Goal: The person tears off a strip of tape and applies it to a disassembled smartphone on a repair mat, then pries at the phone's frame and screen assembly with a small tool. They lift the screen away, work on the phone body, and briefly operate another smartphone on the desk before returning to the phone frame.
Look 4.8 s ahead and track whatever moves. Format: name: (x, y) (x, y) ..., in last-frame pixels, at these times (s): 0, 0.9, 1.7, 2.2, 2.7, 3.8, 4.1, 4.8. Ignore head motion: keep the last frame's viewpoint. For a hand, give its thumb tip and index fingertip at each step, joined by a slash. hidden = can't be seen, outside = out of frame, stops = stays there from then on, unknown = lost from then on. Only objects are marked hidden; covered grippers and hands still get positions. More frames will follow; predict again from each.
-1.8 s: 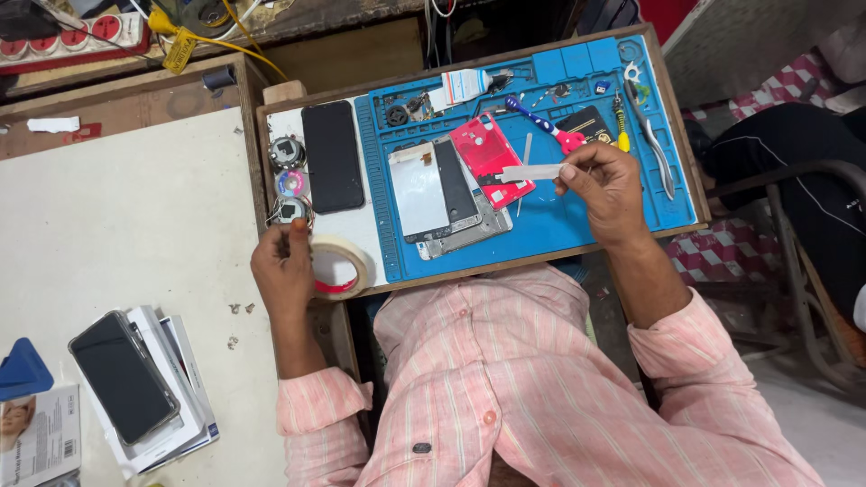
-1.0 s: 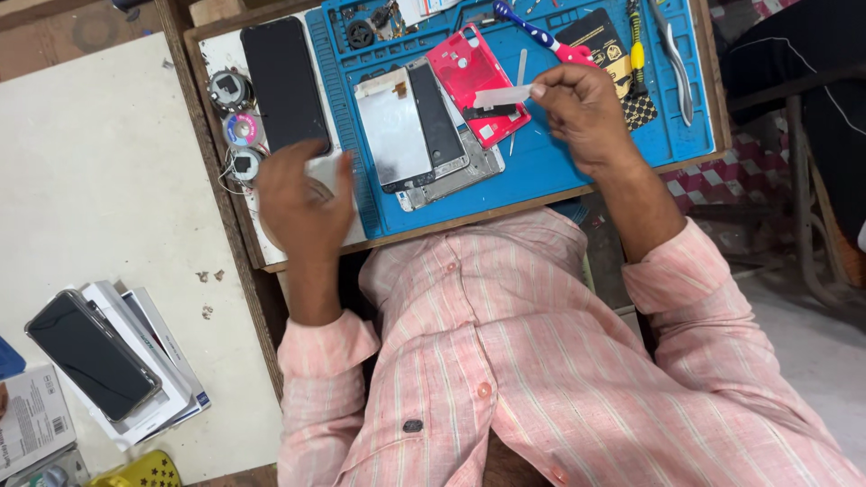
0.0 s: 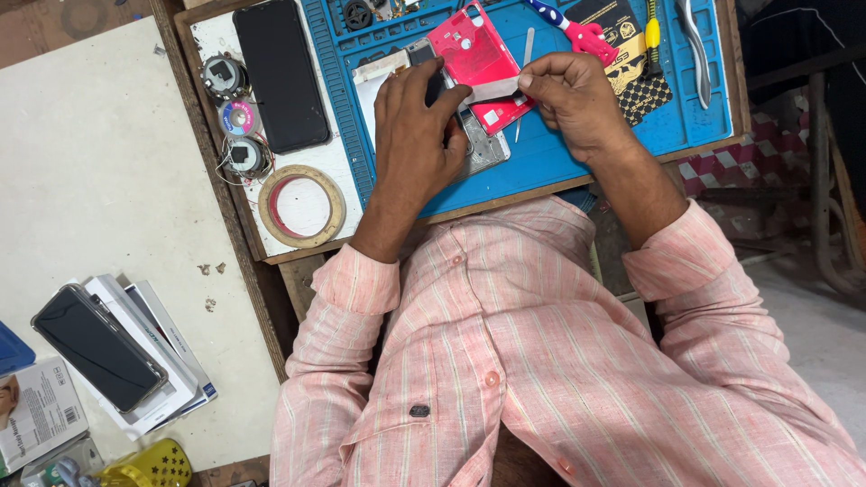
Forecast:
left hand: (450, 127)/(465, 89) (459, 135)/(479, 94) (453, 135)/(472, 93) (459, 140)/(476, 95) stops
right hand: (522, 78)/(519, 82) (521, 82)/(522, 85) (519, 81)/(521, 86) (517, 81)/(519, 87) (515, 85)/(518, 90) (523, 82)/(527, 87) (523, 81)/(527, 88) (529, 75)/(538, 81)

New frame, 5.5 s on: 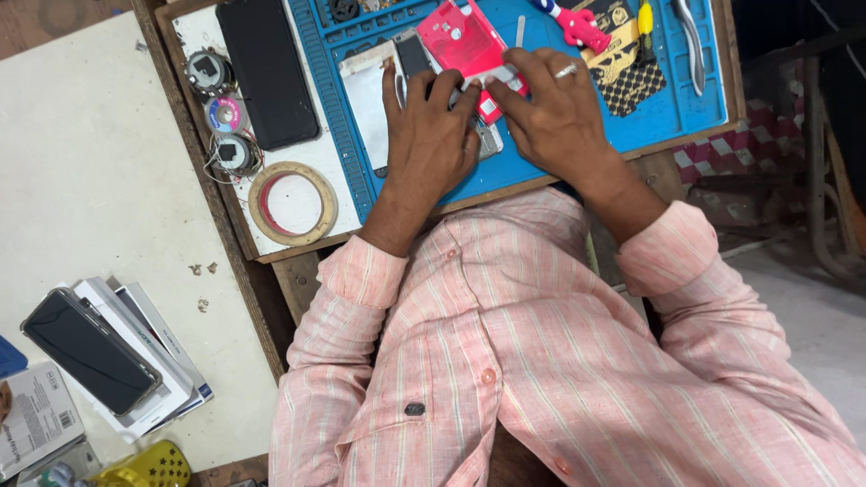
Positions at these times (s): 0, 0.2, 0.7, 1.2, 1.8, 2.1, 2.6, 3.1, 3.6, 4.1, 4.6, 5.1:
strip of translucent white tape: (491, 77) (495, 74) (493, 78) (495, 91) (518, 121) (516, 127) (515, 117) (500, 119) (500, 119) (500, 117) (496, 115) (505, 124)
small black phone speaker module: (497, 85) (497, 84) (497, 82) (497, 94) (514, 130) (514, 136) (509, 135) (493, 120) (491, 119) (492, 116) (486, 114) (500, 125)
left hand: (468, 130)/(476, 83) (467, 129)/(478, 83) (474, 101)/(478, 67) (475, 106)/(482, 74) (461, 122)/(485, 83) (503, 147)/(504, 99) (506, 148)/(508, 107) (487, 128)/(488, 105) (488, 126)/(480, 101) (489, 124)/(477, 104) (486, 121)/(475, 101) (497, 135)/(487, 113)
right hand: (503, 106)/(497, 83) (512, 98)/(503, 79) (528, 84)/(520, 54) (509, 116)/(508, 71) (529, 106)/(528, 106) (525, 117)/(526, 113) (516, 112)/(516, 84) (511, 126)/(503, 102) (517, 126)/(509, 124) (507, 131)/(511, 131) (513, 124)/(505, 128) (521, 115)/(511, 112)

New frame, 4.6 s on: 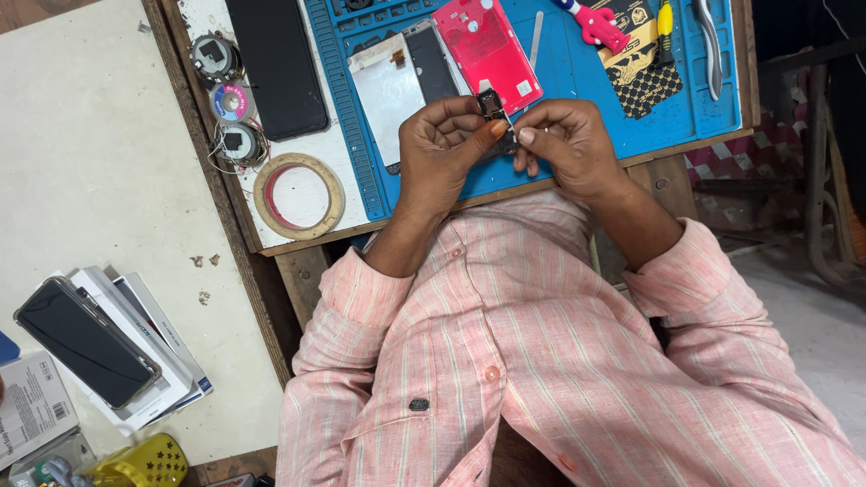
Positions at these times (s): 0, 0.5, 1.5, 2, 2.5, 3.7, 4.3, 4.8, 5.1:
strip of translucent white tape: (507, 122) (516, 130) (524, 127) hidden hidden hidden hidden hidden hidden
small black phone speaker module: (498, 120) (510, 132) (519, 155) (520, 154) (505, 148) (506, 138) stops
left hand: (498, 128)/(487, 107) (507, 141)/(498, 119) (519, 163)/(510, 143) (520, 158)/(517, 136) (504, 134)/(504, 128) (510, 151)/(507, 141) (511, 154)/(507, 140) (510, 147)/(503, 136) (507, 144)/(502, 134)
right hand: (524, 131)/(515, 134) (531, 122)/(521, 119) (533, 124)/(525, 111) (528, 119)/(527, 112) (517, 121)/(517, 109) (523, 137)/(521, 131) (520, 138)/(517, 130) (521, 128)/(519, 120) (518, 131)/(516, 121)

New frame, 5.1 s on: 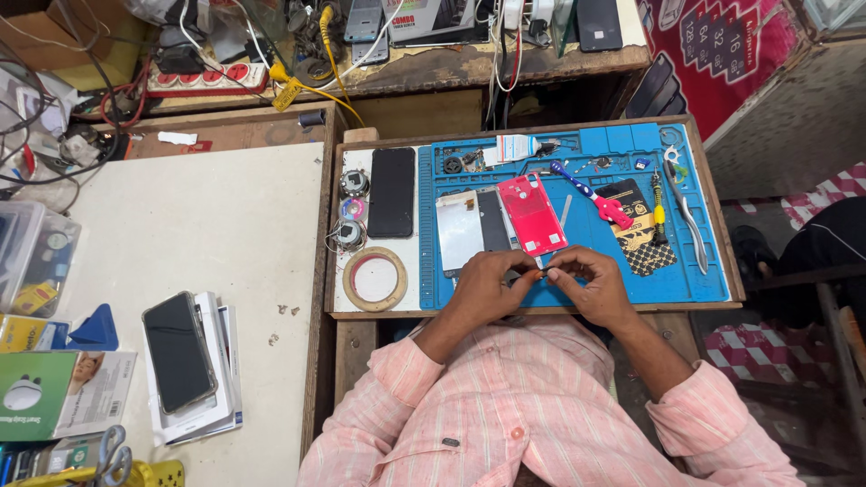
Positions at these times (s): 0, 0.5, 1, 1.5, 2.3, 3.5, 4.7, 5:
left hand: (537, 275)/(534, 268) (531, 276)/(529, 268) (531, 278)/(528, 273) (522, 277)/(526, 274) (532, 278)/(527, 271) (529, 277)/(525, 273) (532, 270)/(529, 251) (532, 272)/(532, 248)
right hand: (548, 271)/(547, 264) (541, 272)/(537, 264) (537, 275)/(535, 269) (531, 274)/(529, 271) (533, 269)/(530, 261) (532, 270)/(530, 265) (536, 257)/(532, 255) (535, 256)/(530, 254)

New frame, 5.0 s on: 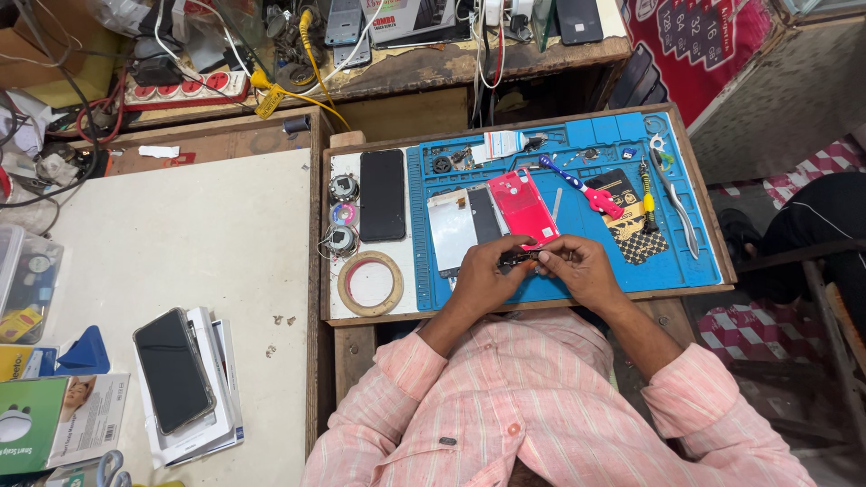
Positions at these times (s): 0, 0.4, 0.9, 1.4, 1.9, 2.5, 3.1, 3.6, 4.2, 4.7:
left hand: (532, 265)/(530, 241) (531, 266)/(527, 246) (530, 267)/(526, 251) (531, 259)/(523, 244) (529, 260)/(526, 255) (525, 258)/(522, 253) (532, 263)/(526, 262) (525, 256)/(521, 253) (526, 261)/(523, 255) (527, 266)/(522, 247)

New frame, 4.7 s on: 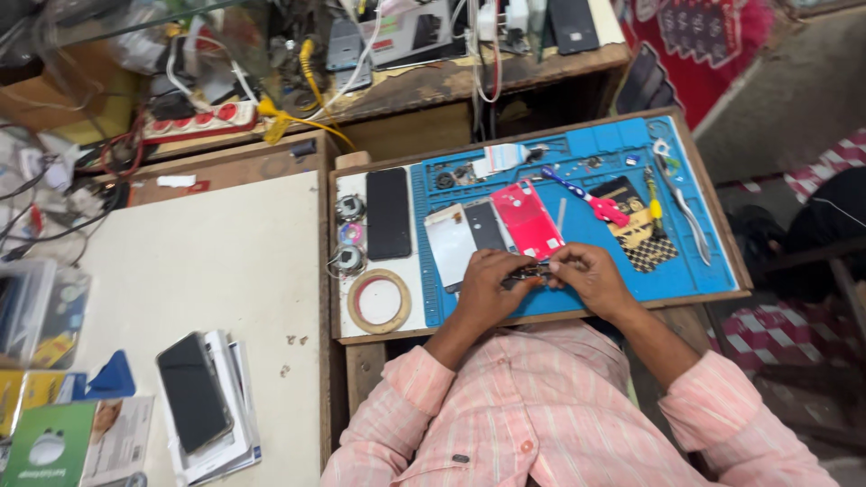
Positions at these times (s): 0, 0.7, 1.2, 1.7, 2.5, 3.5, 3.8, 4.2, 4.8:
right hand: (543, 259)/(539, 261) (542, 261)/(539, 264) (560, 241)/(540, 258) (546, 261)/(537, 246) (542, 281)/(538, 258) (540, 278)/(534, 252) (541, 277)/(535, 252) (542, 273)/(536, 250) (547, 273)/(537, 251)

